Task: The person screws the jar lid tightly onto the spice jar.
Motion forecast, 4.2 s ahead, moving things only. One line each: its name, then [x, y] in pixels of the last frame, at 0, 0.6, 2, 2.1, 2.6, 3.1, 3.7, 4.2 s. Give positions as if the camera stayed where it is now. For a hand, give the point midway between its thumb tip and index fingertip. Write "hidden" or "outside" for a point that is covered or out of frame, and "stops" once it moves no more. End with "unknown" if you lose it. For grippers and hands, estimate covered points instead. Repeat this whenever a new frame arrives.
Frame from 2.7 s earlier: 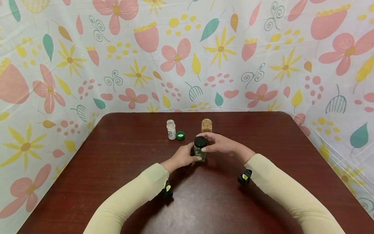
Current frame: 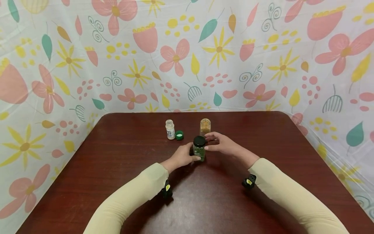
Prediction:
green herb jar with black lid: [199, 150] [198, 149] [190, 149] [189, 148] [184, 149] [177, 148] [170, 148] [162, 147]
left hand: [205, 151] [204, 151] [196, 150] [195, 151] [190, 152] [184, 151] [177, 150] [169, 149]
right hand: [210, 142] [217, 148] [219, 151] stops

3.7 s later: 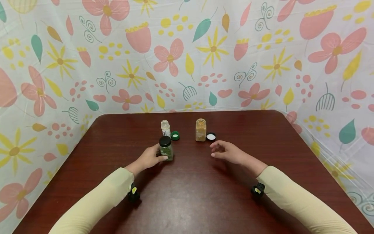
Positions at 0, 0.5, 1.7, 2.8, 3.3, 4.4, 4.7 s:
green herb jar with black lid: [166, 149] [158, 147] [142, 145] [130, 141] [127, 136] [128, 129] [129, 127]
left hand: [172, 151] [164, 150] [149, 148] [138, 144] [133, 139] [134, 132] [135, 131]

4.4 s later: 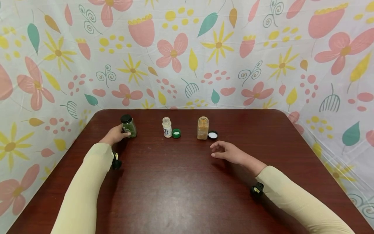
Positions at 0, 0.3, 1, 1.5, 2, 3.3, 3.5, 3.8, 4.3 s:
left hand: [135, 129] [136, 128] [138, 125] [132, 126] [131, 134] [180, 139] [186, 138] [195, 134] [200, 127]
right hand: [217, 151] [215, 152] [215, 151] [218, 149] [222, 147] [228, 144] [228, 142] [227, 139] [227, 134]

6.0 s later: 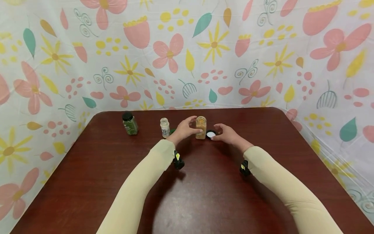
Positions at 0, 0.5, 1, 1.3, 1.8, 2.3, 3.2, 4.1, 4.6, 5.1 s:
tan spice jar: [201, 128] [201, 128] [201, 128] [201, 128] [201, 128] [200, 129] [200, 132] [198, 134] [199, 136] [198, 139]
black lid with white liner: [211, 135] [211, 135] [211, 135] [211, 135] [212, 134] [212, 134] [212, 136] [212, 139] [213, 142] [212, 142]
left hand: [206, 123] [207, 124] [207, 125] [206, 124] [207, 125] [207, 127] [205, 128] [205, 132] [205, 133] [205, 137]
right hand: [219, 131] [219, 133] [218, 133] [218, 134] [218, 135] [218, 134] [217, 136] [218, 140] stops

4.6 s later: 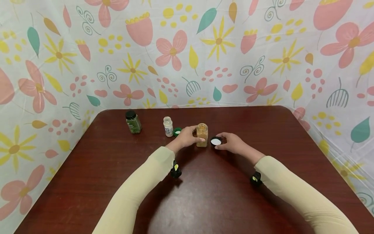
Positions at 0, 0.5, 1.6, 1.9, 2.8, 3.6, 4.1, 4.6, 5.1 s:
tan spice jar: [202, 135] [201, 138] [200, 144] [200, 147] [200, 149] stops
left hand: [209, 133] [208, 136] [208, 144] [207, 145] [207, 148] stops

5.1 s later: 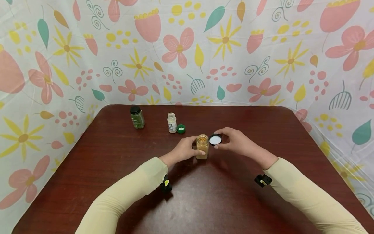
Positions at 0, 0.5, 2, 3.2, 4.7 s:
black lid with white liner: [216, 139] [215, 137] [202, 136] stops
right hand: [221, 142] [219, 139] [208, 138] stops

